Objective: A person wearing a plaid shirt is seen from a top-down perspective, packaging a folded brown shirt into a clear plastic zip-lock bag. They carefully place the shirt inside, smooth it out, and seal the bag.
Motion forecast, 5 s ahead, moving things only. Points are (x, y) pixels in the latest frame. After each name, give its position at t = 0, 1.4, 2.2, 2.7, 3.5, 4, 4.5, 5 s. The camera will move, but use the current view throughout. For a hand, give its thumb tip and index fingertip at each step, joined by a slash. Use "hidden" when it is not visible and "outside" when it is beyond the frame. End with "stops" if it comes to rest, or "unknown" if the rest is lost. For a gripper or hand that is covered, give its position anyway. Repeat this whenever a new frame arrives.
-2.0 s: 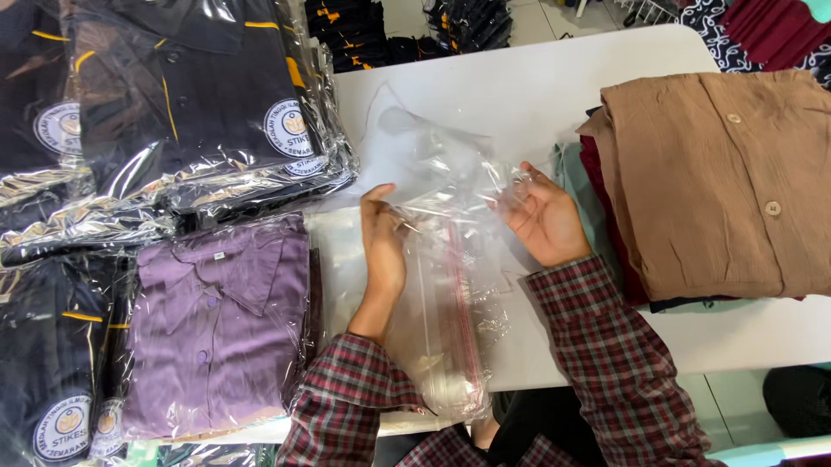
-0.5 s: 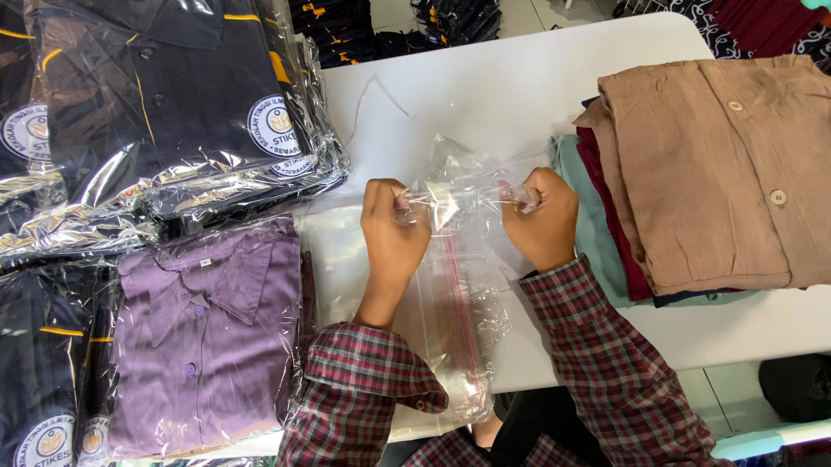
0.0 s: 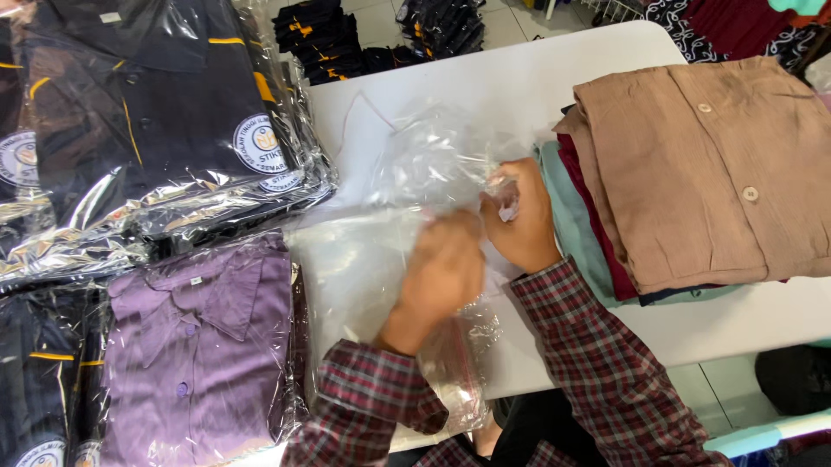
clear plastic bag: (439, 166) (407, 208) (406, 181) (385, 183) (375, 171) (407, 168) stops
left hand: (483, 249)/(486, 254) (408, 152)/(432, 149) (453, 179)/(423, 188) (372, 164)/(379, 158) (401, 167)/(358, 127) (535, 267)/(518, 262) (687, 318)/(721, 222) (670, 214)/(723, 187)
right hand: (486, 199)/(493, 181) (419, 291)/(434, 308) (448, 243)/(435, 223) (435, 263)/(409, 248) (453, 249)/(433, 228) (494, 229)/(523, 169) (664, 357)/(635, 332) outside/(754, 258)

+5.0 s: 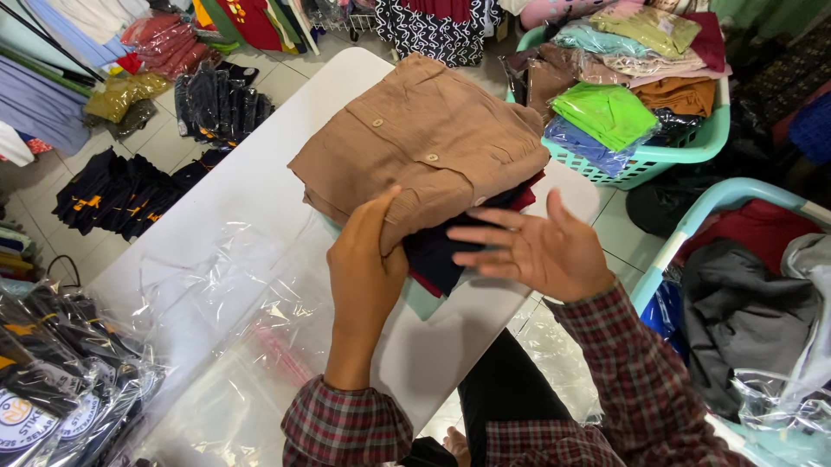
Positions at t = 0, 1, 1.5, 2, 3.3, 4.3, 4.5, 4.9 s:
folded brown shirt: (418, 149) (411, 157) (421, 171) (370, 171) (404, 195) (395, 254) (372, 275) (379, 294)
left hand: (388, 232)/(399, 196) (297, 228)/(312, 225) (336, 196)/(362, 199) (343, 187)/(346, 197) (330, 184)/(335, 188) (400, 327)/(420, 284) (458, 408)/(431, 337) (268, 357)/(260, 316)
right hand: (557, 194)/(469, 221) (462, 140)/(453, 149) (469, 191)/(461, 170) (393, 249)/(363, 163) (399, 154)/(410, 133) (315, 254)/(291, 228) (307, 272)/(270, 267) (359, 286)/(255, 293)

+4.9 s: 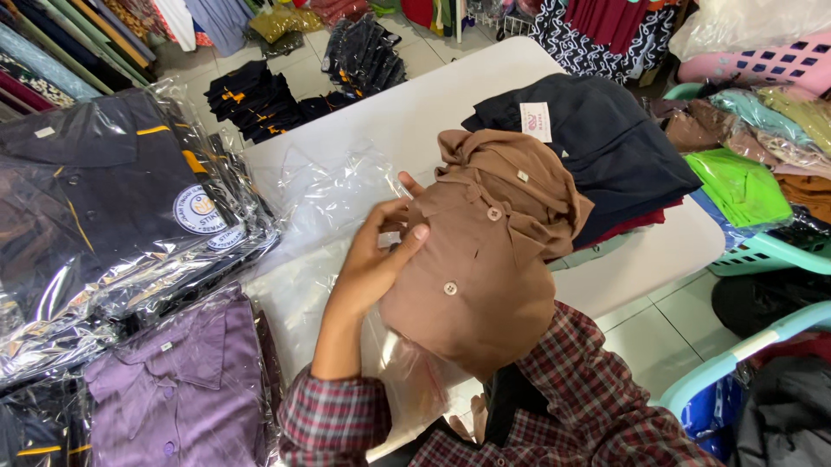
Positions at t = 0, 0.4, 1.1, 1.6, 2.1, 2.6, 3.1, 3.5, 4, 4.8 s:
clear plastic bag: (338, 205) (338, 205) (338, 205) (338, 205) (338, 205) (338, 205) (338, 205) (338, 205) (338, 205) (383, 188)
folded brown shirt: (483, 246) (476, 245) (427, 242) (431, 247) (441, 219) (435, 225) (432, 215) (426, 211) (453, 220) (543, 250)
left hand: (423, 234)/(415, 207) (425, 253)/(422, 228) (391, 227)/(374, 205) (389, 248)/(368, 210) (383, 231)/(375, 205) (386, 242)/(370, 204) (389, 239)/(386, 200) (325, 264)/(409, 211) (353, 251)/(391, 210) (292, 217)/(296, 211)
right hand: (496, 219)/(406, 193) (500, 217)/(425, 183) (533, 174)/(486, 166) (489, 245)/(478, 225) (497, 231)/(492, 198) (504, 220)/(488, 202) (459, 229)/(458, 201) (413, 262)/(413, 237) (433, 236)/(446, 198) (551, 279)/(542, 270)

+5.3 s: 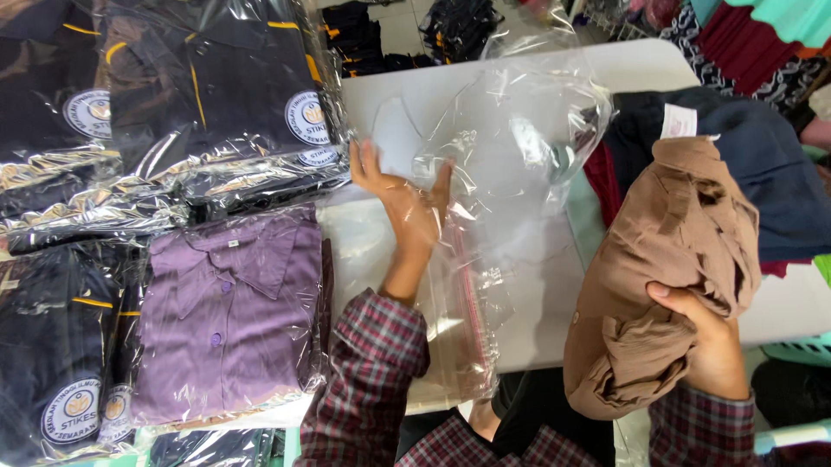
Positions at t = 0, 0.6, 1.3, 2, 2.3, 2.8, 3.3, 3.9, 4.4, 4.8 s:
clear plastic bag: (500, 143) (515, 184) (548, 189) (548, 158) (556, 158) (561, 142) (568, 174) (551, 174) (555, 172) (545, 160)
folded brown shirt: (665, 266) (686, 278) (556, 299) (582, 252) (587, 249) (554, 244) (536, 234) (522, 233) (511, 207) (520, 195)
left hand: (449, 169)/(381, 154) (488, 204)/(485, 196) (513, 216)/(496, 191) (507, 215)/(534, 202) (520, 226)/(542, 216) (503, 248)/(533, 217) (501, 238)/(529, 252) (516, 241)/(524, 237) (555, 282)/(575, 277) (487, 241)/(525, 190)
right hand: (662, 302)/(663, 288) (676, 324)/(668, 288) (554, 321)/(547, 286) (569, 256)/(562, 227) (585, 221)/(580, 200) (535, 233)/(543, 211) (522, 237)/(527, 221) (515, 227)/(538, 224) (538, 212)/(554, 205) (524, 205)/(547, 200)

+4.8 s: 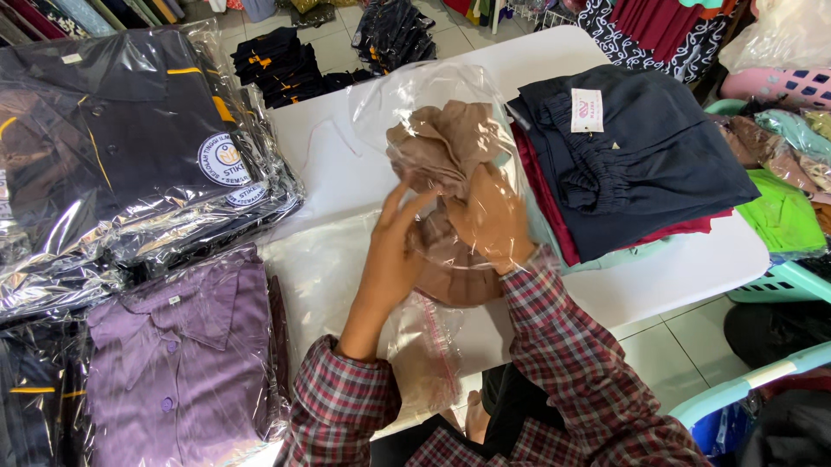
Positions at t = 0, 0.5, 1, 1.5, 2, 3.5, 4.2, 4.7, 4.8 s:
clear plastic bag: (444, 162) (442, 185) (444, 211) (448, 216) (442, 214) (460, 220) (455, 230) (483, 224) (477, 229)
folded brown shirt: (448, 195) (441, 187) (443, 207) (444, 213) (450, 211) (463, 220) (455, 230) (483, 224) (477, 229)
left hand: (415, 249)/(437, 193) (400, 271)/(420, 204) (415, 243)/(419, 234) (416, 285)/(429, 264) (410, 290)/(433, 279) (387, 279)/(439, 245) (380, 238)/(388, 207) (405, 265)/(387, 252) (415, 271)/(405, 247)
right hand: (454, 204)/(475, 196) (446, 177)/(463, 168) (423, 204)/(462, 190) (432, 284)/(442, 211) (396, 238)/(393, 194) (561, 290)/(568, 268) (520, 260)/(519, 241) (567, 211)/(576, 186) (562, 210)/(569, 187)

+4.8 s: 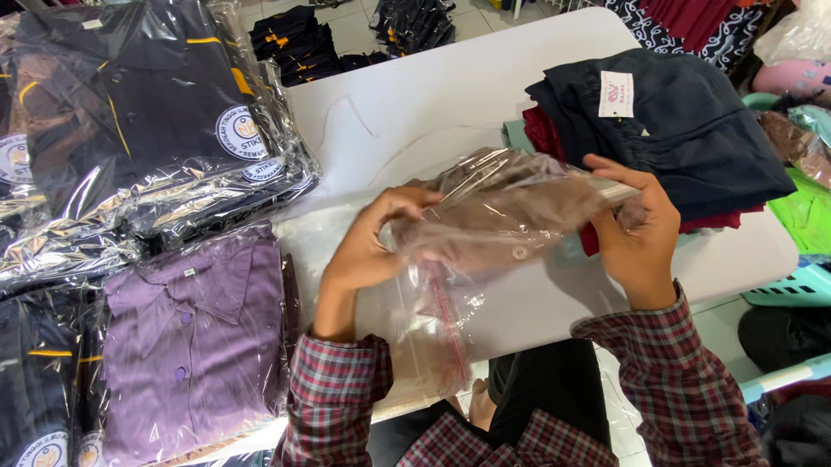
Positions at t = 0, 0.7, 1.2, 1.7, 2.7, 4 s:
clear plastic bag: (500, 214) (486, 213) (453, 243) (457, 244) (450, 258) (425, 236)
folded brown shirt: (500, 214) (493, 219) (454, 246) (457, 244) (451, 262) (427, 240)
left hand: (433, 254)/(424, 228) (387, 181)/(395, 186) (391, 209)/(358, 189) (414, 225)/(397, 198) (360, 205)/(358, 197) (340, 274)/(339, 248)
right hand: (590, 197)/(599, 173) (572, 112)/(599, 68) (479, 210)/(489, 165) (441, 324)/(432, 281) (382, 125)/(377, 195) (435, 201)/(436, 223)

